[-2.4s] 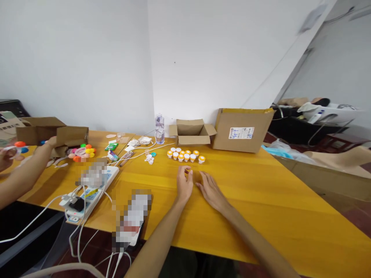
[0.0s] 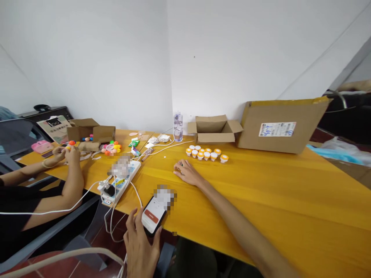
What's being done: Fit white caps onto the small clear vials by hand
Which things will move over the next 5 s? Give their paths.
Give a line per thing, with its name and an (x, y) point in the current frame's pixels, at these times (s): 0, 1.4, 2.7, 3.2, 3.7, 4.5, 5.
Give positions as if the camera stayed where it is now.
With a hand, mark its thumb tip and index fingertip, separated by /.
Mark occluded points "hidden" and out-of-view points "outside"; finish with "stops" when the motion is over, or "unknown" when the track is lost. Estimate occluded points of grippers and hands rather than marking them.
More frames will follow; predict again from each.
small white plastic part: (207, 190) (207, 190) (207, 190) (207, 190) (207, 190) (195, 183) (190, 181)
smartphone: (157, 210) (147, 189) stops
left hand: (154, 224)/(142, 208) (191, 195)/(182, 180) (208, 182)/(207, 169) (203, 184)/(207, 182) (203, 183)/(205, 184) (195, 186)/(199, 185) (194, 181)/(198, 183)
right hand: (174, 173)/(173, 172) (189, 179)/(185, 177) (209, 181)/(209, 182) (213, 182)/(210, 184) (211, 188)/(208, 187) (216, 187)/(210, 188) (217, 188)/(216, 190)

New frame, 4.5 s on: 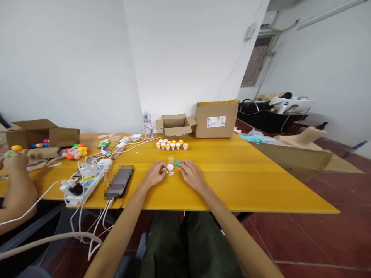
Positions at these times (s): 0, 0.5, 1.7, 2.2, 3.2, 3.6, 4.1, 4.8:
left hand: (164, 172)/(167, 170) (164, 168)/(167, 169) (146, 155)/(143, 155) (150, 162)/(154, 161) (178, 173)/(181, 175) (173, 171)/(175, 167) stops

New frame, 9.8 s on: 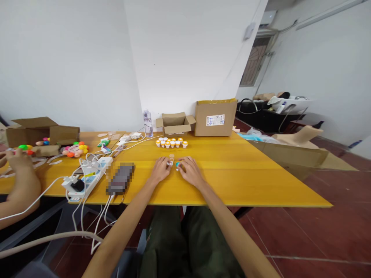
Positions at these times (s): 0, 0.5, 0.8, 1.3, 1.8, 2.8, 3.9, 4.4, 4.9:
left hand: (169, 165)/(171, 165) (165, 163)/(168, 162) (166, 167)/(167, 166) (166, 169)/(168, 169) (168, 168)/(170, 170) (170, 170)/(171, 171) stops
right hand: (179, 167)/(177, 169) (178, 169)/(176, 171) (180, 168)/(177, 169) (183, 166)/(180, 168) (185, 165)/(182, 168) (185, 164)/(182, 167) (185, 162)/(182, 165) (186, 163)/(182, 166) (180, 164)/(179, 162)

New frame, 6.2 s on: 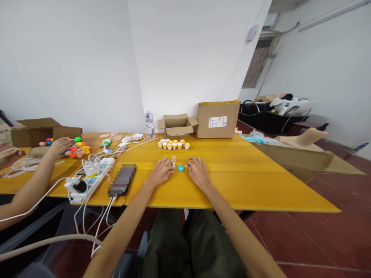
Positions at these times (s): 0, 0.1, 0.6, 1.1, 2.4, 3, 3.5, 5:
left hand: (174, 171)/(175, 173) (173, 171)/(174, 174) (174, 171)/(175, 174) (173, 171)/(175, 174) (181, 170)/(182, 168) stops

